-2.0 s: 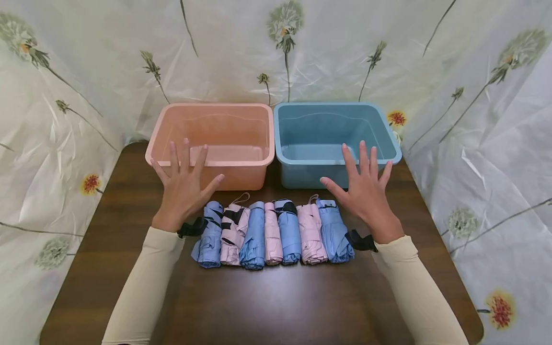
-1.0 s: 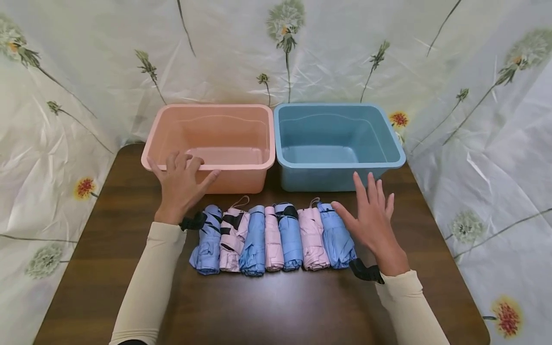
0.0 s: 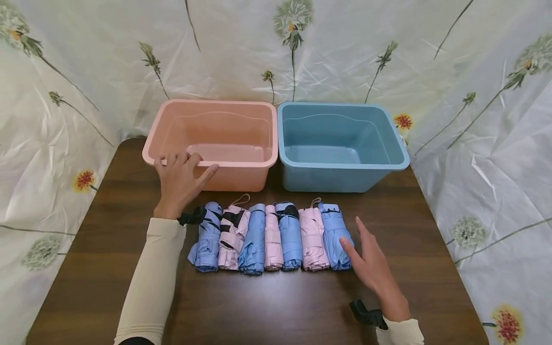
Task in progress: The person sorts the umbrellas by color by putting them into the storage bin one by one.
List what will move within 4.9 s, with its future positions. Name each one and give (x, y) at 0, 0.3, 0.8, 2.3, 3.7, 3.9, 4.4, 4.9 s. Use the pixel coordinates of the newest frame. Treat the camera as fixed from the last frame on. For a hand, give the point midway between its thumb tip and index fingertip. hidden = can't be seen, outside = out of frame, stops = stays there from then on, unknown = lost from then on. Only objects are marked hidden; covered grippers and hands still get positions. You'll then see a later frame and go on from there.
loosely folded blue umbrella: (336, 237) (336, 237) (336, 236) (354, 225) (353, 135) (346, 125) (327, 115) (314, 126)
left hand: (221, 166) (215, 165) (206, 166) stops
right hand: (357, 226) (356, 229) (349, 229) (371, 226) (371, 141) (364, 131) (344, 118) (331, 124)

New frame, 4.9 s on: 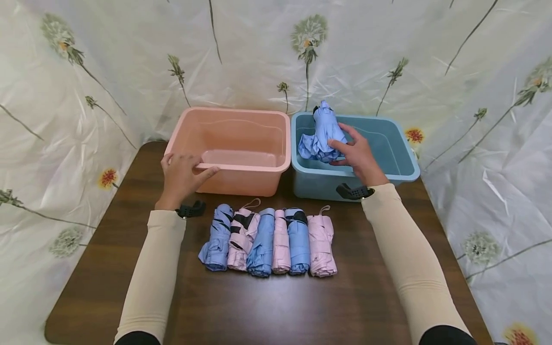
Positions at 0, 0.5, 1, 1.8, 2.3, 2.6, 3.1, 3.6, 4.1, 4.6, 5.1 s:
loosely folded blue umbrella: (325, 134) (316, 141) (315, 150) (312, 160) stops
right hand: (341, 133) (333, 140) (330, 150) (328, 159) (326, 164) (321, 166) (314, 163) (313, 162) unknown

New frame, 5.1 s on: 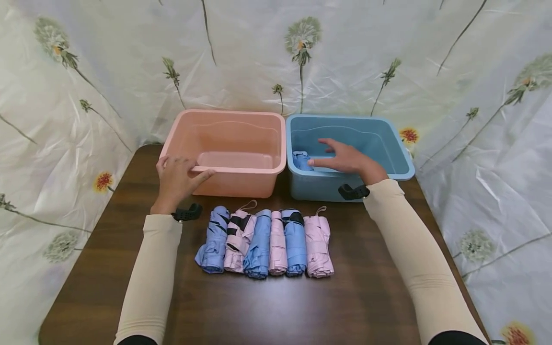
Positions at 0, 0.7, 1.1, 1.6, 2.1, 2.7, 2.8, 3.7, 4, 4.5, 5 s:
right hand: (323, 152) (341, 153) (347, 161) (352, 186) (350, 210) (344, 230) (343, 232) (331, 239) (329, 237) stops

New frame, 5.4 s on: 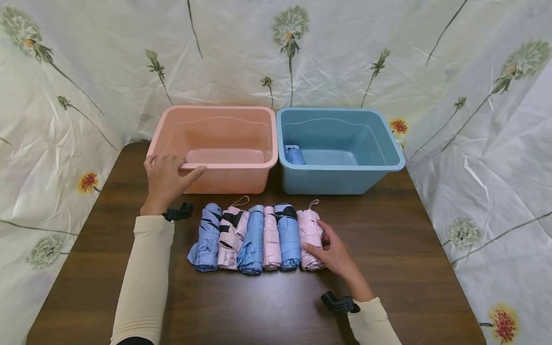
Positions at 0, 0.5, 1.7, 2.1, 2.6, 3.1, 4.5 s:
folded pink umbrella: (310, 239) (311, 240) (324, 230) (323, 222) (316, 213) (306, 187) (265, 128)
right hand: (320, 229) (322, 229) (338, 221) (338, 214) (332, 207) (324, 181) (281, 123)

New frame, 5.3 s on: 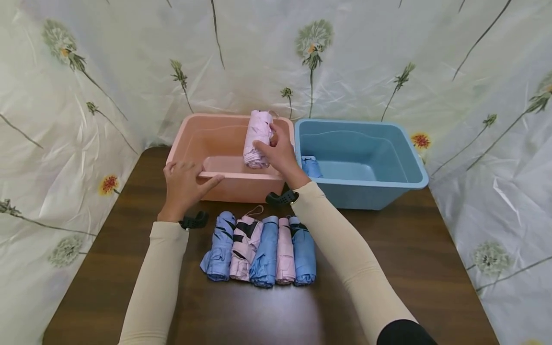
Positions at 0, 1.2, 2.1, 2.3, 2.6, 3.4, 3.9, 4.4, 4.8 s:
folded pink umbrella: (258, 139) (257, 155) (234, 165) stops
right hand: (274, 133) (268, 152) (263, 144) (263, 143) (264, 142) (274, 129) (296, 138) (315, 152) (328, 167)

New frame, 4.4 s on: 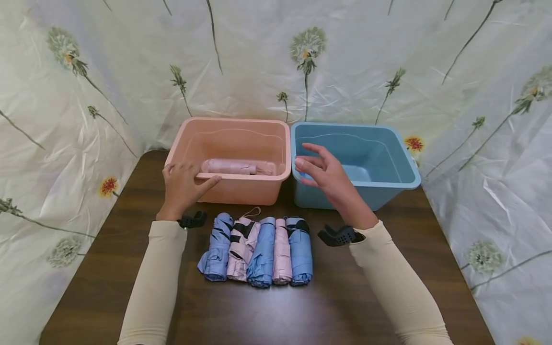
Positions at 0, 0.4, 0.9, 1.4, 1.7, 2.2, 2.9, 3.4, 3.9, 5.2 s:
folded blue umbrella with black patch: (299, 251) (299, 251) (299, 251) (299, 251) (299, 251) (300, 250) (300, 250) (304, 251) (316, 249) (346, 233)
right hand: (309, 153) (322, 167) (328, 196) (322, 227) (320, 234) (317, 237) (314, 238) (320, 239) (330, 238) (363, 223)

